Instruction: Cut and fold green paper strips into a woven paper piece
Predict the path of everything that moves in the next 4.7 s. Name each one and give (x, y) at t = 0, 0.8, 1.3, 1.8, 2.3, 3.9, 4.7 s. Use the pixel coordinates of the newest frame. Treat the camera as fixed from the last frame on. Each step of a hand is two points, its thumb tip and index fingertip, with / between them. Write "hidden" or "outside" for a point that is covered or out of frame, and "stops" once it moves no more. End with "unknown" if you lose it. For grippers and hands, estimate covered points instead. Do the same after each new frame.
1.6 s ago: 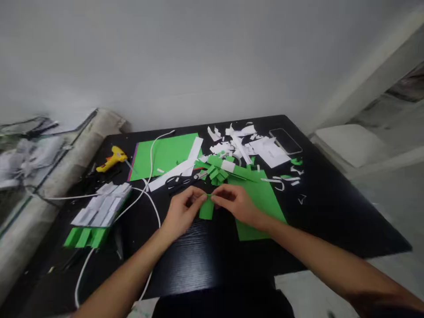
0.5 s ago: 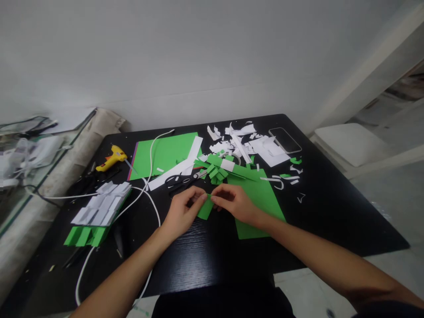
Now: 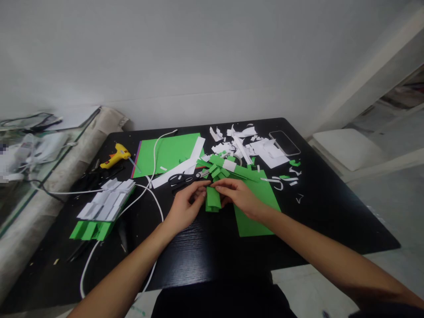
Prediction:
folded green paper strip: (213, 199) (213, 194) (211, 194) (213, 196) (214, 194) (208, 186) (212, 194)
left hand: (206, 193)/(211, 183) (209, 194)/(208, 189) (208, 194)/(208, 193) (207, 192)/(208, 191) (208, 195)/(209, 188) (200, 194)/(201, 192) (209, 196)/(207, 185)
right hand: (215, 188)/(212, 188) (215, 194)/(216, 193) (216, 192)/(213, 179) (215, 197)/(212, 189) (215, 198)/(214, 190) (231, 245)/(229, 243) (211, 192)/(211, 188)

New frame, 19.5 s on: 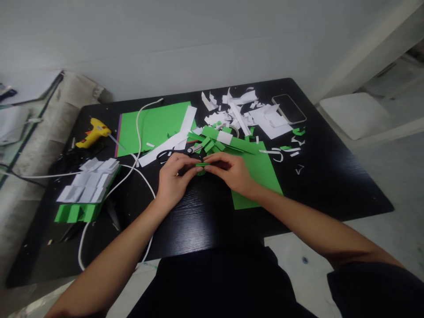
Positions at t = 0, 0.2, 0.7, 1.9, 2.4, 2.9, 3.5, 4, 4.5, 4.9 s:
folded green paper strip: (201, 168) (200, 169) (202, 171) (203, 173) (203, 176) stops

